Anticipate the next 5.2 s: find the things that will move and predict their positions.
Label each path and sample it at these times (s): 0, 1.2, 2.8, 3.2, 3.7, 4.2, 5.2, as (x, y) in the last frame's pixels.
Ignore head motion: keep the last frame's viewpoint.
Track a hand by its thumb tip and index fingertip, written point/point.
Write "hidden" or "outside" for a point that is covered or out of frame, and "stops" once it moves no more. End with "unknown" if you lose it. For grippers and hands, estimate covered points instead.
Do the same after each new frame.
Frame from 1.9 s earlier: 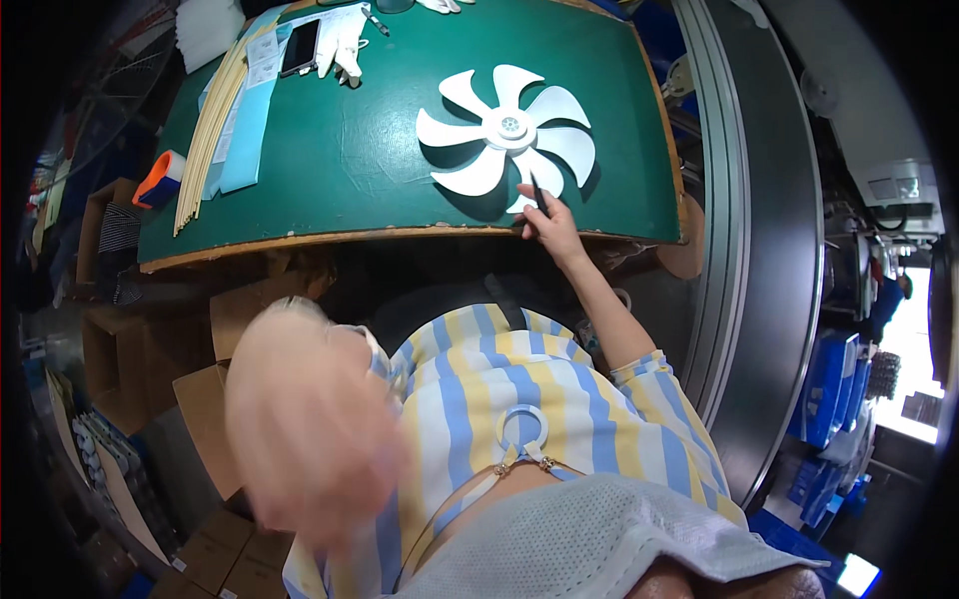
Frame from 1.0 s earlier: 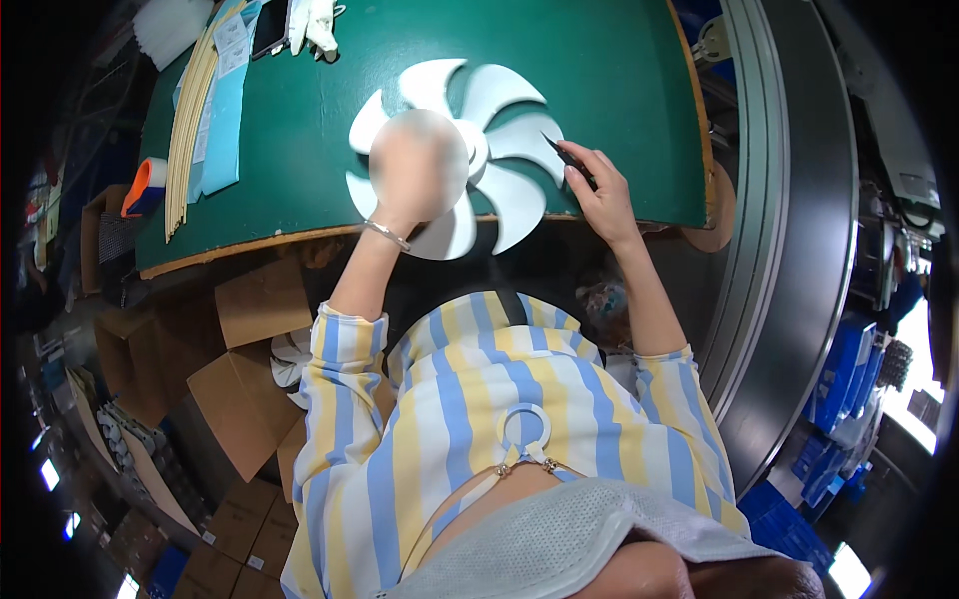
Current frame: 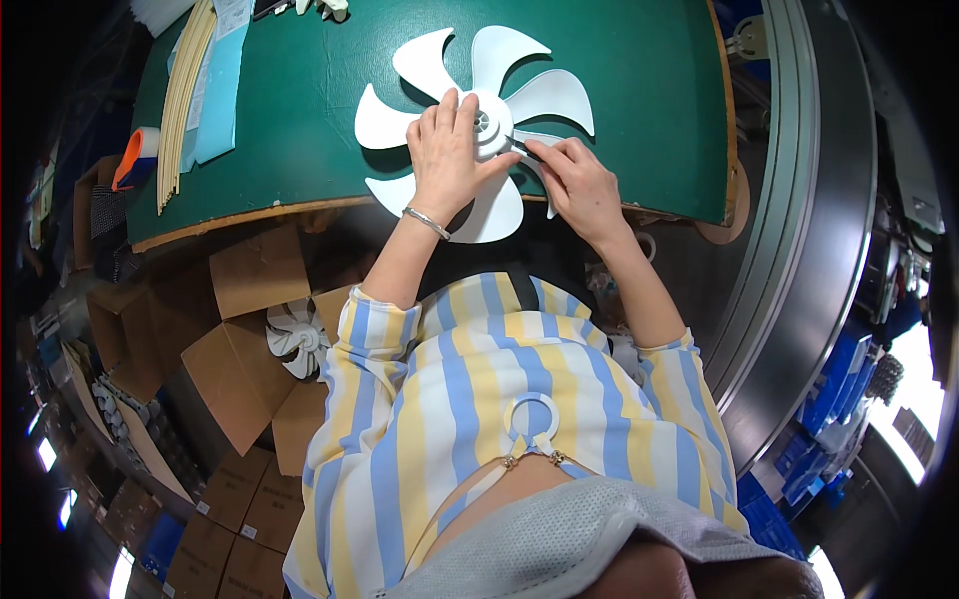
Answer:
small black trimming knife: (527, 151) (525, 150) hidden (525, 152) (525, 151) (542, 137) (527, 155)

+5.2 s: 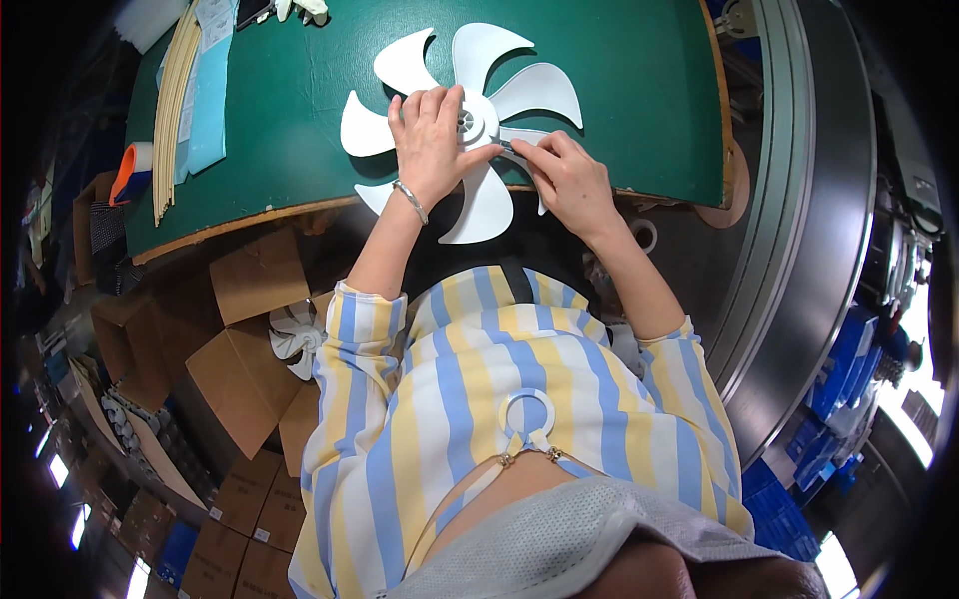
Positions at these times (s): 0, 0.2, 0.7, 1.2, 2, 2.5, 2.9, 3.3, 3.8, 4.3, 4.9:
white plastic fan blade: (463, 123) (462, 122) (459, 125) (461, 127) (463, 127) (461, 127) (460, 126) (461, 127) (458, 130) (457, 126) (481, 86)
small black trimming knife: (512, 147) (512, 145) (521, 139) (510, 151) (520, 137) (510, 154) (509, 152) (510, 151) (520, 137) (520, 146) (571, 162)
left hand: (499, 150)/(458, 91) (498, 148)/(458, 91) (488, 158)/(462, 87) (501, 157)/(460, 93) (494, 155)/(465, 94) (499, 159)/(460, 89) (496, 156)/(460, 92) (496, 153)/(460, 95) (480, 161)/(472, 96) (485, 122)/(455, 94) (340, 111)/(341, 104)
right hand: (531, 168)/(516, 147) (532, 167)/(517, 146) (544, 161)/(530, 138) (534, 171)/(515, 148) (540, 163)/(524, 139) (531, 172)/(515, 151) (531, 172)/(514, 151) (531, 170)/(515, 149) (541, 163)/(527, 139) (537, 164)/(524, 140) (551, 161)/(553, 149)

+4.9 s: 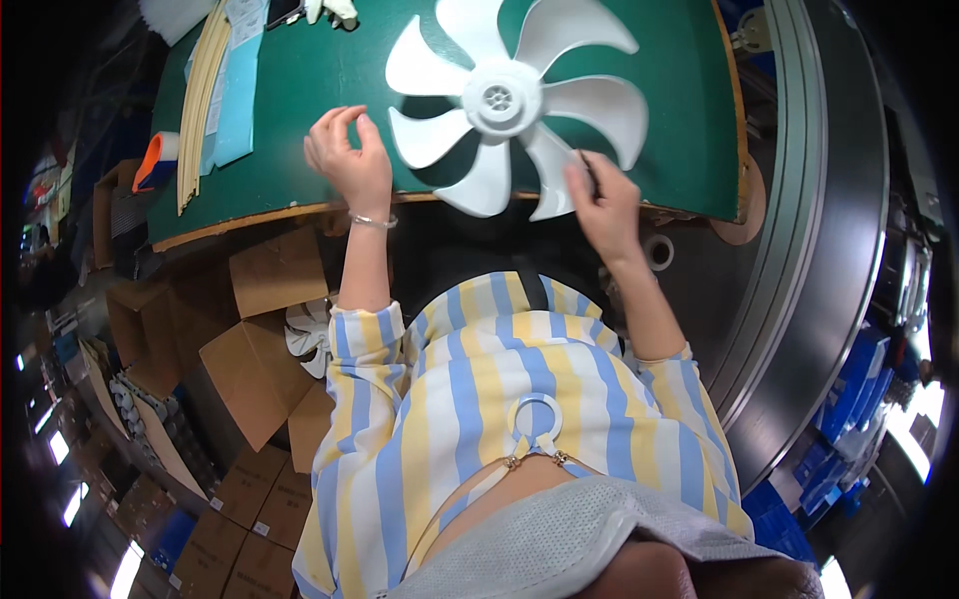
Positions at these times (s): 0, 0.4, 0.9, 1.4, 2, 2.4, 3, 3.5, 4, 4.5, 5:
white plastic fan blade: (502, 99) (470, 81) (469, 115) (474, 110) (473, 112) (488, 70) (294, 174) (273, 347) (291, 350) (297, 354) (301, 348)
small black trimming knife: (587, 175) (600, 162) (562, 153) (563, 156) (560, 153) (615, 165) (484, 180) (485, 133) (497, 137) (506, 135) (509, 132)
left hand: (365, 117)/(366, 110) (339, 141)/(326, 131) (458, 141)/(437, 92) (476, 147)/(474, 134) (480, 158)/(476, 146) (491, 175)/(463, 142) (395, 167)/(309, 146) (291, 348)/(273, 349) (310, 352)/(295, 357) (316, 351)/(301, 357) (322, 345)/(306, 352)
right hand: (568, 174)/(570, 162) (584, 157)/(573, 132) (541, 162)/(539, 166) (539, 163)/(538, 160) (538, 162)/(538, 162) (595, 145)/(594, 129) (450, 173)/(439, 149) (478, 139)/(469, 127) (483, 146)/(483, 135) (494, 145)/(495, 136) (497, 141)/(498, 131)

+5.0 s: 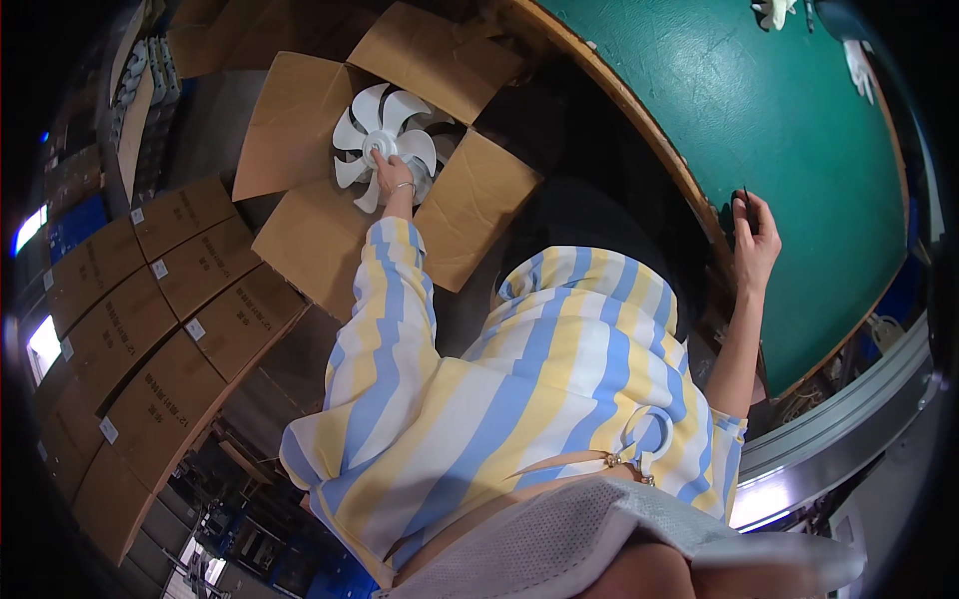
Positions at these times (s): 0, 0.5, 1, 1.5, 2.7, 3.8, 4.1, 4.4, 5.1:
small black trimming knife: (749, 210) (749, 210) (751, 211) (770, 204) (812, 233) (910, 396) (912, 385) (904, 393) (869, 425)
left hand: (393, 159)/(370, 151) (399, 165)/(372, 161) (414, 149)/(413, 151) (533, 75)/(530, 86) (734, 327)/(751, 333) (804, 253)/(827, 241) (797, 256)/(820, 241) (798, 255)/(821, 239) (863, 154)/(867, 131)
right hand: (738, 204)/(742, 197) (740, 204)/(744, 197) (747, 208)/(750, 202) (760, 200)/(757, 195) (807, 228)/(798, 218) (922, 402)/(920, 398) (923, 394)/(921, 390) (906, 410)/(902, 410) (865, 406)/(865, 405)

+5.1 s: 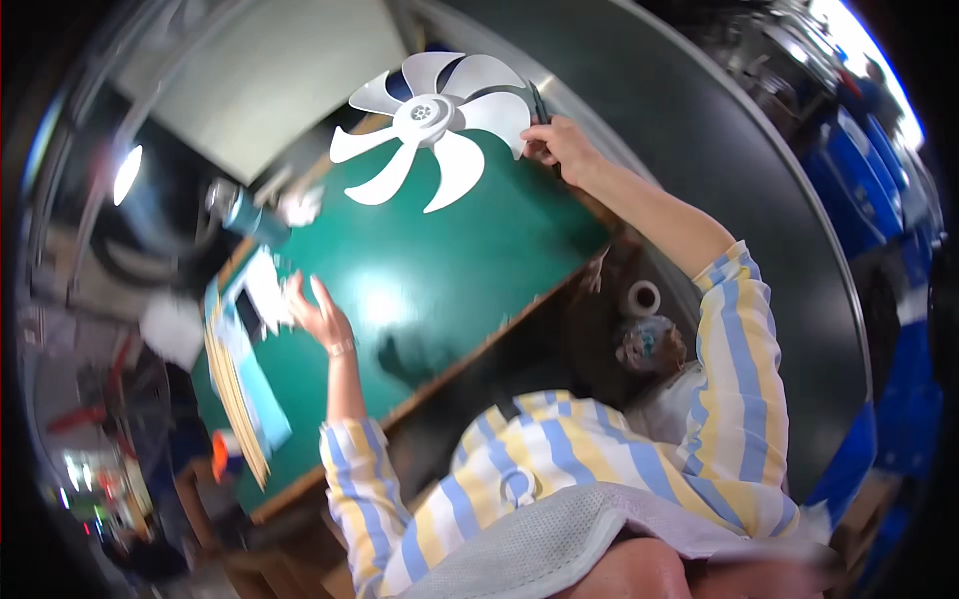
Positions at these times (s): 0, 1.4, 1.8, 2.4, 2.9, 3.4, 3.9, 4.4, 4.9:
small black trimming knife: (539, 109) (445, 345) (440, 331) (436, 353) (437, 355) (438, 339) (438, 333) (438, 327) (438, 320)
white plastic fan blade: (426, 118) (394, 358) stops
left hand: (319, 280)/(304, 274) (433, 369)/(392, 341) (439, 358)/(392, 333) (444, 367)/(393, 335) (442, 363)/(395, 333) (443, 361)/(394, 331) (442, 349)/(392, 330) stops
right hand: (522, 135)/(524, 133) (464, 345)/(446, 338) (462, 335)/(442, 329) (460, 345)/(434, 350) (461, 344)/(435, 350) (461, 337)/(437, 337) unknown

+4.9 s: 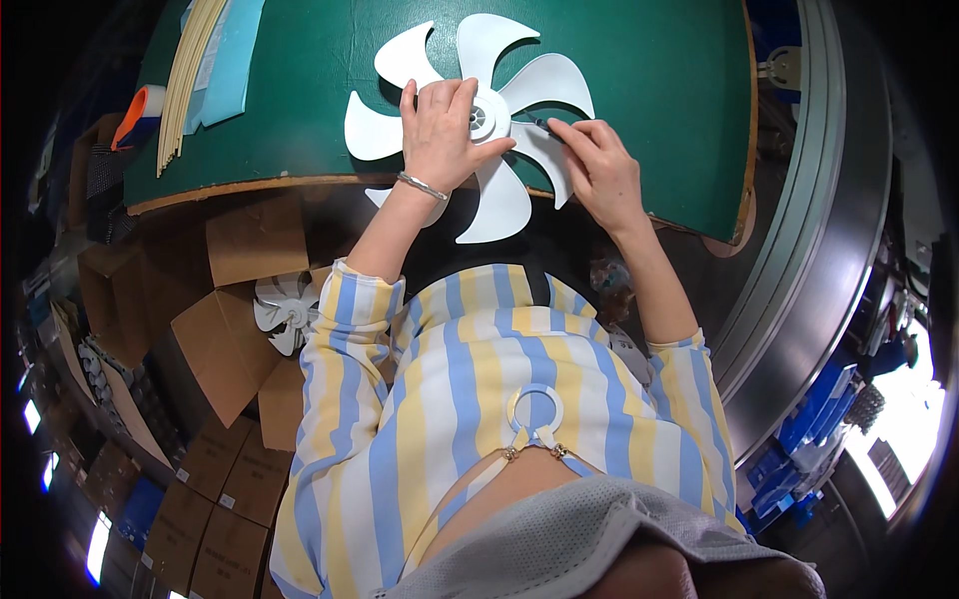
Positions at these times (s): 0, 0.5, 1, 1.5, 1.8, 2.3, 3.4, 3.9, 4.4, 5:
small black trimming knife: (545, 126) (525, 146) (524, 147) (524, 143) (524, 142) hidden (506, 157) (503, 154) (511, 146) (531, 132)
left hand: (504, 144)/(476, 85) (512, 156)/(477, 80) (509, 151)/(479, 87) (509, 146)/(478, 85) (509, 149)/(475, 85) (510, 149)/(475, 84) (497, 167)/(477, 88) (497, 164)/(477, 88) (471, 146)/(474, 89) (492, 151)/(453, 88)
right hand: (565, 153)/(550, 128) (551, 166)/(535, 143) (548, 168)/(534, 145) (551, 164)/(535, 142) (552, 163)/(539, 139) unknown

